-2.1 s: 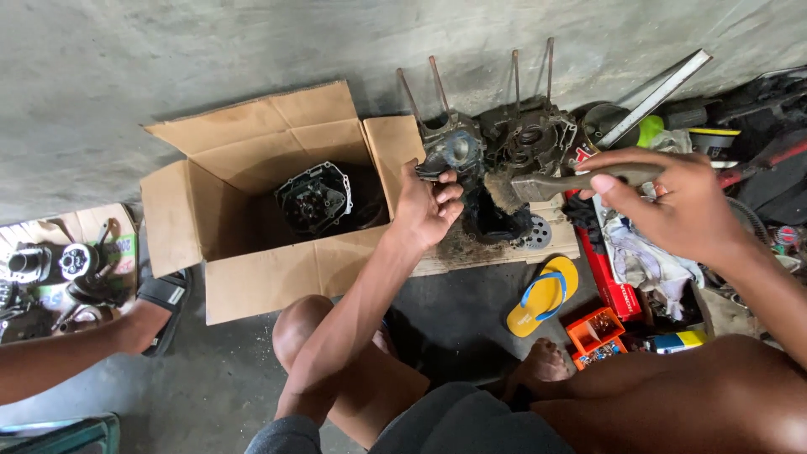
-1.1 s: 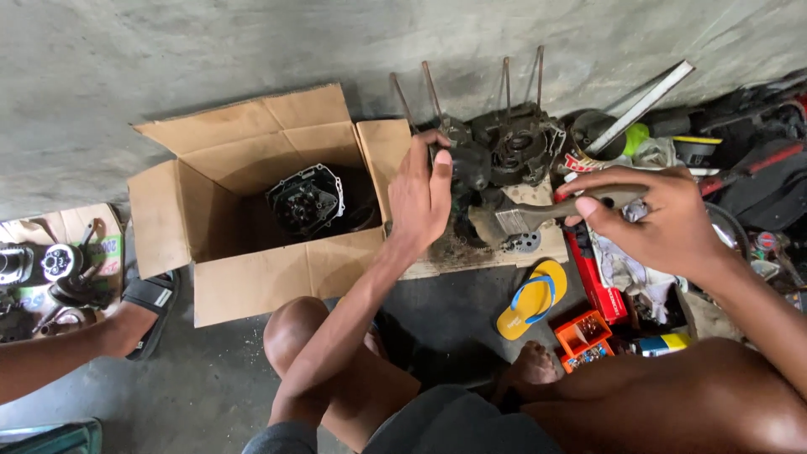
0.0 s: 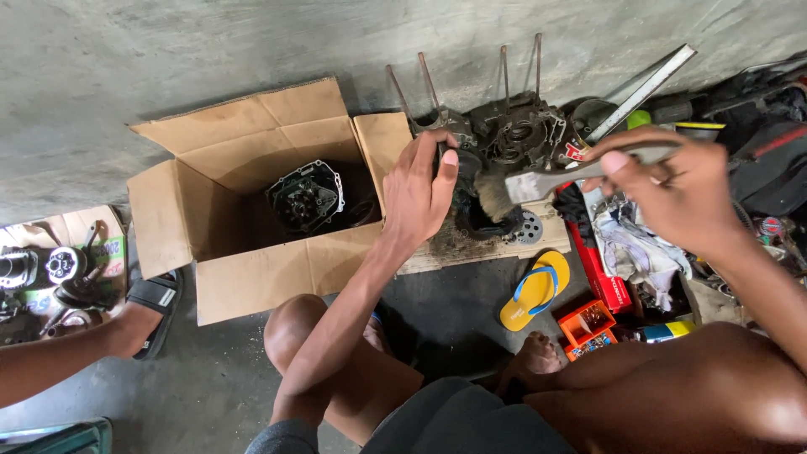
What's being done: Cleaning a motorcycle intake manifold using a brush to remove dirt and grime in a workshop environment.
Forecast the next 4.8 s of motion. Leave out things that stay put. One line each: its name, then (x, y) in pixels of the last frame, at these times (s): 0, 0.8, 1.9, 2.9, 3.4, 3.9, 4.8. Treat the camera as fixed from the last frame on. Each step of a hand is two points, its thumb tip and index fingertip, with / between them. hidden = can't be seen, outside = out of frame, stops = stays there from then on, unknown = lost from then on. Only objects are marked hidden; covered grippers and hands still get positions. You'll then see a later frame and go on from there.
dark curved metal intake manifold: (462, 165) (457, 156) (461, 187) hidden hidden (474, 201) (453, 165)
paintbrush with gray-brown handle: (570, 175) (639, 113) (545, 245) (566, 255) (558, 257) (562, 241) (530, 192)
left hand: (450, 153)/(452, 148) (422, 137)/(440, 139) (457, 172)/(443, 167) (453, 261)/(448, 239) (448, 260)/(446, 238) (472, 201)/(463, 185) (421, 141)/(441, 141)
right hand: (606, 160)/(594, 160) (703, 109)/(676, 98) (564, 255)/(583, 264) (569, 257)/(601, 269) (560, 262)/(597, 271) (570, 247)/(585, 254) (555, 228)/(558, 223)

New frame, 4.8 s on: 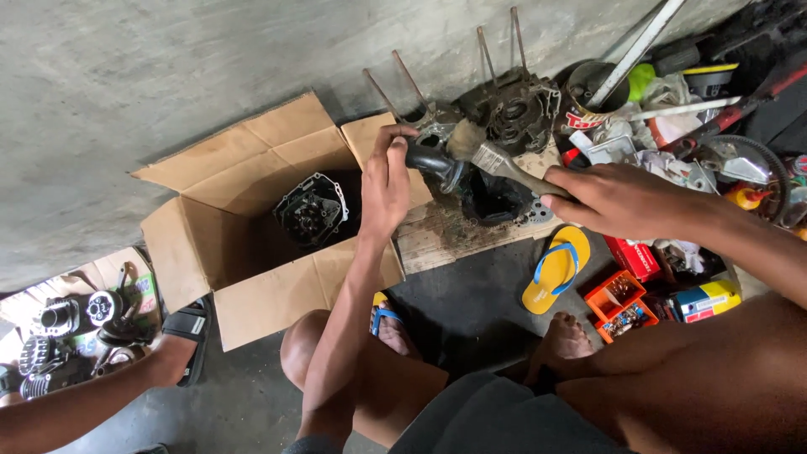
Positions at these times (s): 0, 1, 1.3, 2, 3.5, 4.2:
paintbrush with gray-brown handle: (520, 175) (534, 204) (555, 106) (537, 147) (522, 151) (539, 136)
left hand: (395, 144)/(418, 139) (401, 145)/(423, 141) (400, 143)/(422, 141) (391, 137)/(418, 137) (396, 167)/(415, 148) (429, 215)/(442, 179)
right hand: (550, 209)/(553, 202) (559, 219)/(581, 220) (591, 137)/(595, 141) (572, 170)/(582, 179) (571, 180)/(583, 170) (591, 163)/(585, 141)

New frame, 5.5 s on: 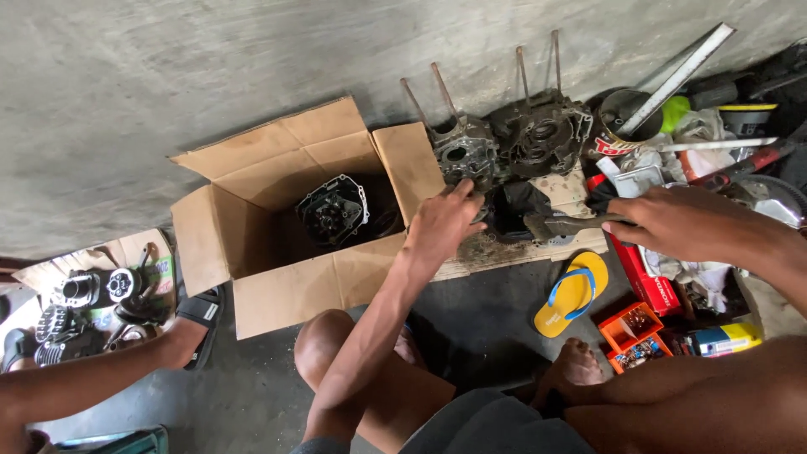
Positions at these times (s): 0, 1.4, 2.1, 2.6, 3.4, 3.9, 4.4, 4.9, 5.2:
dark curved metal intake manifold: (479, 202) (441, 200) (448, 218) (473, 204) (465, 189) (472, 222) (496, 232) (509, 233) (508, 233)
paintbrush with gray-brown handle: (574, 224) (597, 197) (583, 184) (576, 175) (606, 142) (590, 164) (583, 181) (575, 178) (567, 185)
left hand: (484, 227)/(472, 204) (435, 162)/(427, 181) (450, 172)/(440, 191) (496, 189)/(484, 191) (463, 184)/(455, 182) (491, 229)/(471, 219) (515, 252)/(501, 236) (530, 257)/(516, 246) (534, 260)/(519, 246)
right hand: (608, 231)/(623, 226) (629, 176)/(639, 194) (617, 189)/(599, 160) (607, 194)/(595, 175) (649, 137)/(637, 124) (653, 160)/(626, 149) (624, 175)/(610, 166) (612, 178)/(598, 164) (610, 183)/(592, 166)

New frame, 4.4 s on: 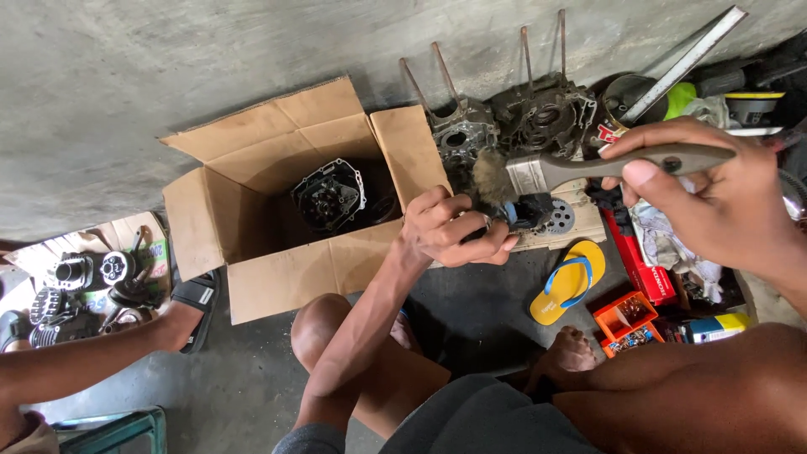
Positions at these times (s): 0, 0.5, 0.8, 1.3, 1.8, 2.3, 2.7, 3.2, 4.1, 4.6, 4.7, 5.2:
dark curved metal intake manifold: (494, 221) (508, 221) (507, 222) (509, 219) (513, 217) (507, 211) (477, 207) (481, 201) (471, 180) (476, 181) (482, 180) (459, 183)
paintbrush with gray-brown handle: (586, 169) (578, 166) (569, 173) (571, 166) (584, 153) (584, 152) (587, 156) (587, 159) (610, 150) (598, 156) (609, 141) (599, 144)
left hand: (513, 241)/(500, 225) (529, 247)/(515, 235) (533, 250)/(517, 235) (533, 246)/(517, 235) (534, 249)/(516, 234) (528, 238)/(510, 226) (511, 211)/(490, 206) (514, 212)/(492, 203) (509, 213)/(478, 198) (514, 214)/(484, 194) (515, 214)/(487, 196) (495, 199)/(469, 171)
right hand: (630, 163)/(616, 154) (617, 166)/(602, 151) (614, 171)/(597, 153) (613, 168)/(599, 150) (623, 150)/(609, 137) (620, 156)/(606, 134) (621, 156)/(603, 140) (630, 151)/(617, 147) (650, 150)/(640, 131) (640, 157)/(627, 135) (659, 144)/(645, 128) (656, 146)/(637, 126)

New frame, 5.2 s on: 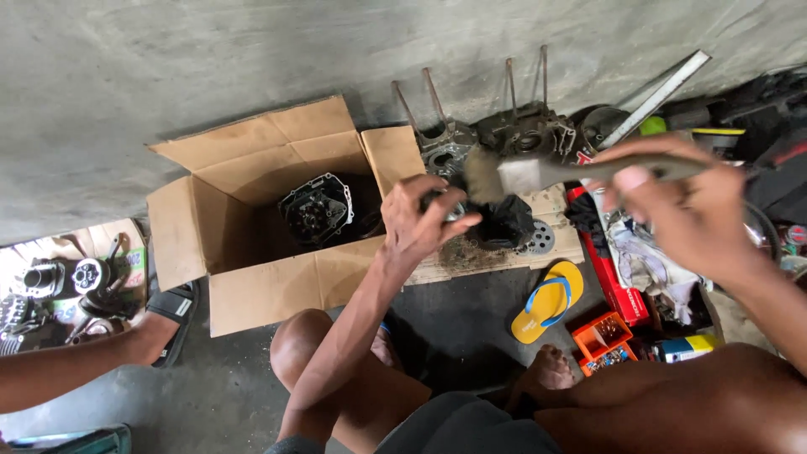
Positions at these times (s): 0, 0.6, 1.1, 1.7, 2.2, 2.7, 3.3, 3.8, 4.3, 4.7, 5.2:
dark curved metal intake manifold: (446, 202) (445, 174) (447, 185) (448, 188) (445, 198) (449, 198) (450, 196) (449, 192) (457, 182) (460, 180) (478, 183)
paintbrush with gray-brown handle: (575, 170) (563, 170) (542, 185) (548, 178) (544, 178) (548, 174) (568, 155) (566, 150) (560, 161) (562, 156) (588, 134)
left hand: (480, 218)/(456, 190) (451, 175)/(442, 170) (417, 159)/(439, 180) (423, 165)/(437, 185) (444, 165)/(452, 187) (445, 171)/(458, 186) (441, 170)/(451, 171) (430, 160)/(442, 179) (442, 162)/(429, 184) (448, 166)/(430, 186) (487, 202)/(464, 179)
right hand: (625, 174)/(609, 156) (596, 188)/(587, 160) (571, 203)/(556, 175) (579, 187)/(561, 165) (586, 175)/(568, 164) (590, 166)/(572, 166) (605, 153)/(587, 148) (602, 147)/(587, 148) (588, 157)/(577, 145) (597, 150)/(584, 141) (632, 127)/(614, 127)

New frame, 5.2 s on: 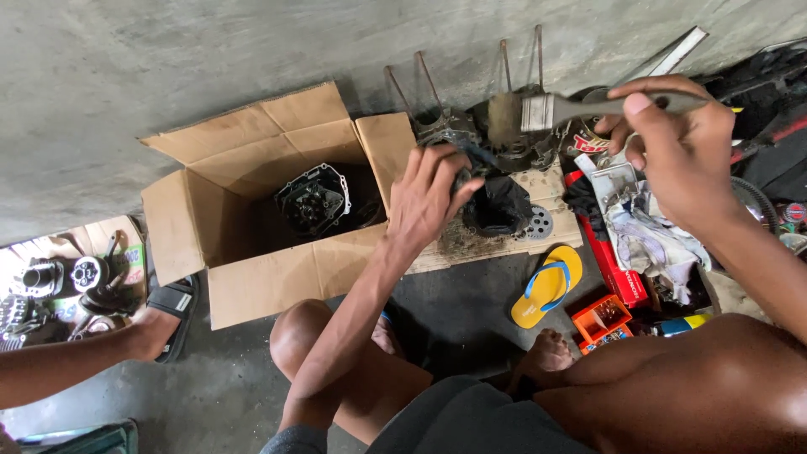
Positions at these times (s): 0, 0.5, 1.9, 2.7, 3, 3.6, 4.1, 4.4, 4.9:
dark curved metal intake manifold: (474, 164) (481, 178) (437, 164) (439, 174) (443, 175) (454, 172) stops
paintbrush with gray-brown handle: (585, 110) (590, 118) (531, 166) (523, 174) (524, 177) (559, 141) (562, 148) (565, 147) (565, 164)
left hand: (484, 184)/(460, 161) (501, 227)/(479, 200) (409, 140)/(432, 159) (411, 163)/(439, 177) (420, 162)/(441, 170) (410, 152)/(437, 170) (420, 150)/(440, 167) (423, 147)/(440, 167) (434, 155)/(446, 168)
right hand: (629, 101)/(611, 101) (641, 111)/(620, 108) (563, 176)/(546, 154) (558, 189)/(540, 167) (549, 194)/(540, 173) (593, 142)/(588, 128) (598, 145)/(591, 132) (594, 152)/(588, 131) (593, 163)/(585, 149)

